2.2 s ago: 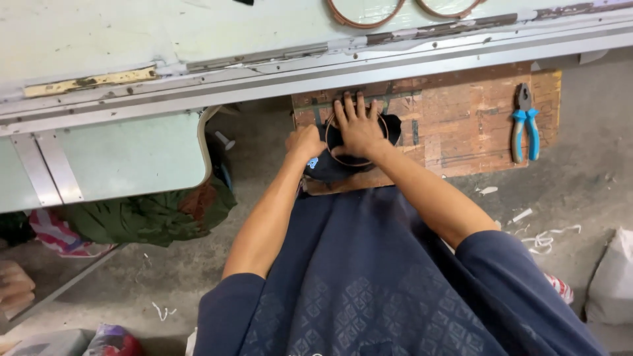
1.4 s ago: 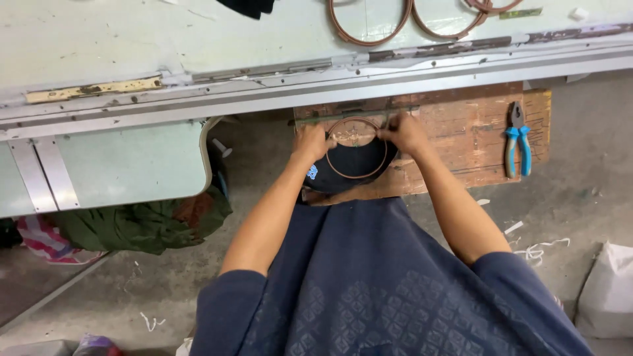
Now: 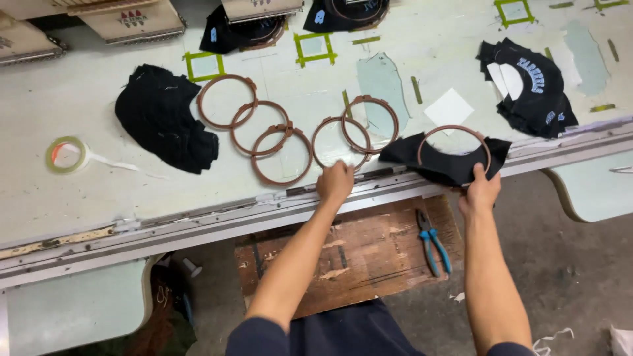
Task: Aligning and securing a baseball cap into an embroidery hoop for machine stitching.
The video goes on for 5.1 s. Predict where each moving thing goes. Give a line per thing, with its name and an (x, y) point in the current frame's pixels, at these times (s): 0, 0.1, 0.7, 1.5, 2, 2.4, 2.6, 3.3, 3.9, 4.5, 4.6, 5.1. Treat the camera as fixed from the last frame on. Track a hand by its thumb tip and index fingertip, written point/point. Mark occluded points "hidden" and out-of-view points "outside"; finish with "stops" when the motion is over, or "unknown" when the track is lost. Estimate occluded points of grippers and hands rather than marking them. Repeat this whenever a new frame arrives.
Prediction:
black cap panel in brown hoop: (451, 158) (456, 150) (466, 136) stops
brown outer hoop ring: (340, 145) (343, 142) (348, 253) (284, 273) (290, 260) (289, 266) (286, 264) stops
brown inner hoop ring: (340, 145) (343, 142) (349, 255) (362, 248) (358, 254) stops
black cap panel with blue logo: hidden hidden hidden hidden hidden hidden hidden (143, 131) (135, 179) (270, 303) (280, 302) (283, 290)
stack of black cap panels: (165, 119) (165, 119) (165, 119) (165, 119) (165, 119) (165, 119) (165, 119) (142, 135) (160, 216) stops
left hand: (348, 164)/(343, 170) (354, 142)/(346, 151) (343, 227)/(343, 227) (270, 259)/(261, 256) (263, 259)/(265, 249) (263, 262)/(264, 256) (258, 252)/(259, 253) (194, 167)/(180, 149) (166, 207)/(154, 198) (234, 281)/(263, 281) (241, 289)/(249, 289) (254, 276)/(245, 267)
right hand: (474, 162)/(483, 164) (483, 166)/(494, 172) (355, 222)/(357, 208) (379, 251)/(390, 243) (323, 252)/(321, 241) (318, 257)/(316, 243) (316, 257)/(313, 241) (313, 263)/(312, 241) (256, 271)/(275, 230) (269, 264)/(271, 262) (300, 256)/(303, 257) (311, 267)/(318, 254)

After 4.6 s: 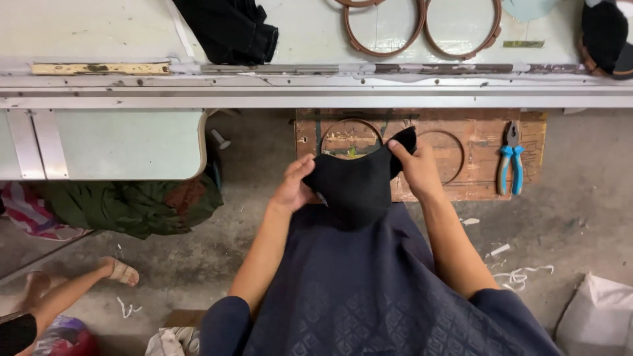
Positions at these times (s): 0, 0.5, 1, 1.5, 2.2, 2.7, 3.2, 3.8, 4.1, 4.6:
black cap panel with blue logo: (356, 184) (350, 175) (349, 169) stops
left hand: (318, 162)/(322, 165) (323, 154)/(314, 143) (352, 153)/(349, 147) (355, 148)/(347, 148) (356, 156)/(354, 145) (355, 160)/(350, 143) (350, 165)/(346, 145) (351, 176)/(347, 150) (352, 173)/(342, 146) (351, 175)/(341, 146)
right hand: (389, 142)/(390, 143) (383, 158)/(394, 146) (360, 153)/(365, 150) (360, 150)/(365, 148) (367, 173)/(368, 183) (358, 179)/(361, 189) (354, 158)/(355, 156) (356, 169)/(360, 148) (358, 168)/(368, 147) (459, 158)/(477, 158)

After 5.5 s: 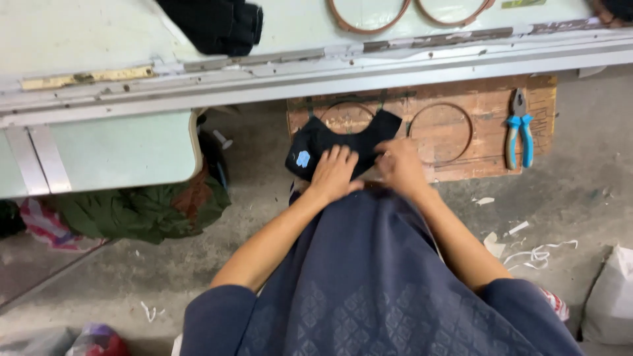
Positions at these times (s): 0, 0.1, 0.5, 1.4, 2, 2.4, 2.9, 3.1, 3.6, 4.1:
black cap panel with blue logo: (346, 150) (348, 149) (349, 150) (347, 158) (347, 182) (344, 177) (348, 160) stops
left hand: (358, 183)/(351, 157) (355, 183)/(353, 164) (347, 157)/(348, 164) (344, 141)/(342, 135) (334, 178)/(331, 172) (313, 167)/(312, 147) (342, 138)/(340, 129) (343, 138)/(339, 130) (344, 136)/(338, 129) (346, 145)/(342, 132)
right hand: (383, 161)/(379, 149) (367, 179)/(363, 160) (361, 160)/(363, 159) (353, 142)/(356, 139) (351, 173)/(354, 172) (357, 165)/(356, 161) (353, 140)/(354, 136) (353, 138)/(355, 135) (354, 136)/(357, 133) (354, 136)/(361, 132)

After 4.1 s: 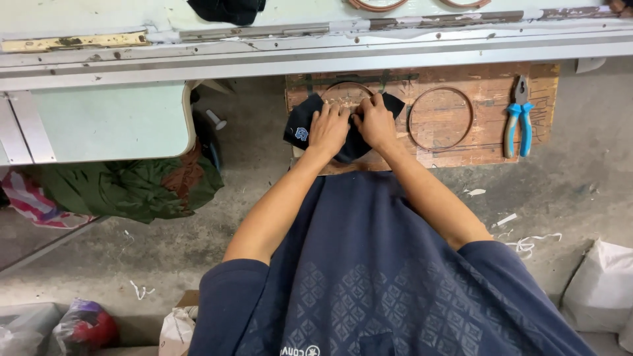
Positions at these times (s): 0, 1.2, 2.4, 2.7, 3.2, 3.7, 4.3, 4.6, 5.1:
brown inner hoop ring: (440, 119) (440, 119) (440, 119) (440, 119) (440, 117) (360, 114) (349, 112) stops
left hand: (347, 125)/(344, 111) (348, 143)/(348, 114) (349, 147)/(344, 111) (349, 147)/(344, 110) (348, 136)/(343, 108) (327, 94)/(329, 83) (331, 90)/(336, 77) (334, 90)/(339, 75) (336, 93)/(340, 74)
right hand: (356, 115)/(363, 112) (352, 144)/(355, 119) (375, 106)/(387, 94) (375, 103)/(383, 98) (453, 115)/(476, 112) (400, 114)/(403, 110) (367, 90)/(361, 78) (370, 92)/(362, 80) (370, 96)/(363, 79)

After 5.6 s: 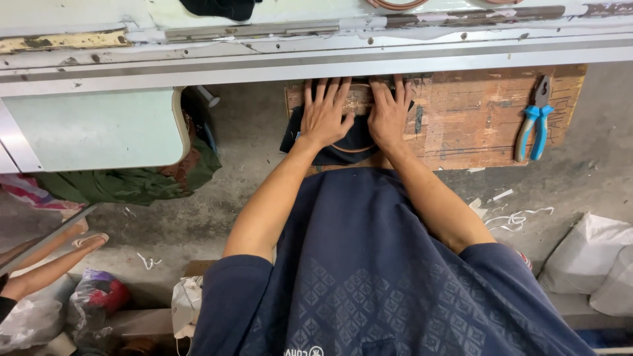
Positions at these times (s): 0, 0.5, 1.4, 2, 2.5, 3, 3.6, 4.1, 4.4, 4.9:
left hand: (349, 112)/(349, 78) (352, 119)/(351, 80) (350, 115)/(352, 84) (353, 114)/(353, 83) (352, 116)/(354, 85) (350, 118)/(355, 87) (345, 116)/(356, 89) (327, 108)/(319, 101) (329, 109)/(319, 102) (330, 137)/(315, 103)
right hand: (379, 98)/(371, 81) (368, 115)/(369, 81) (365, 119)/(364, 83) (365, 118)/(362, 83) (364, 120)/(360, 83) (364, 120)/(361, 83) (363, 124)/(361, 87) (381, 101)/(385, 95) (382, 99)/(384, 97) (388, 129)/(401, 117)

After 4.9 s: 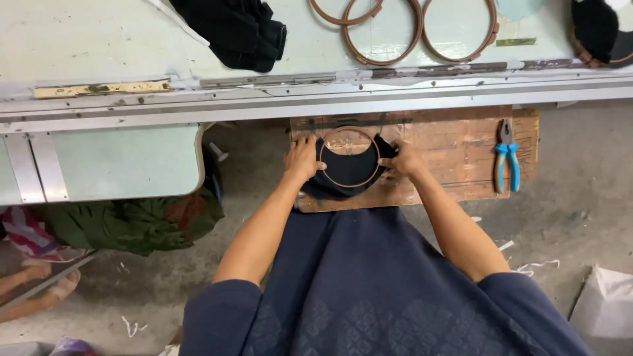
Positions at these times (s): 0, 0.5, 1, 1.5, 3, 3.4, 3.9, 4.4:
brown outer hoop ring: (349, 157) (349, 156) (351, 161) (352, 172) (347, 152) (342, 153) (349, 152) (350, 151)
brown inner hoop ring: (349, 157) (349, 157) (350, 161) (352, 171) (347, 152) (342, 153) (349, 152) (350, 151)
left hand: (326, 164)/(312, 136) (327, 170)/(313, 140) (339, 182)/(317, 142) (337, 184)/(320, 142) (369, 167)/(357, 119) (332, 139)/(318, 122) (327, 138)/(323, 140) (346, 187)/(347, 182)
right hand: (377, 161)/(389, 151) (370, 147)/(379, 141) (360, 175)/(385, 157) (361, 182)/(392, 150) (371, 139)/(373, 140) (338, 155)/(350, 123) (318, 166)/(339, 116) (359, 186)/(362, 185)

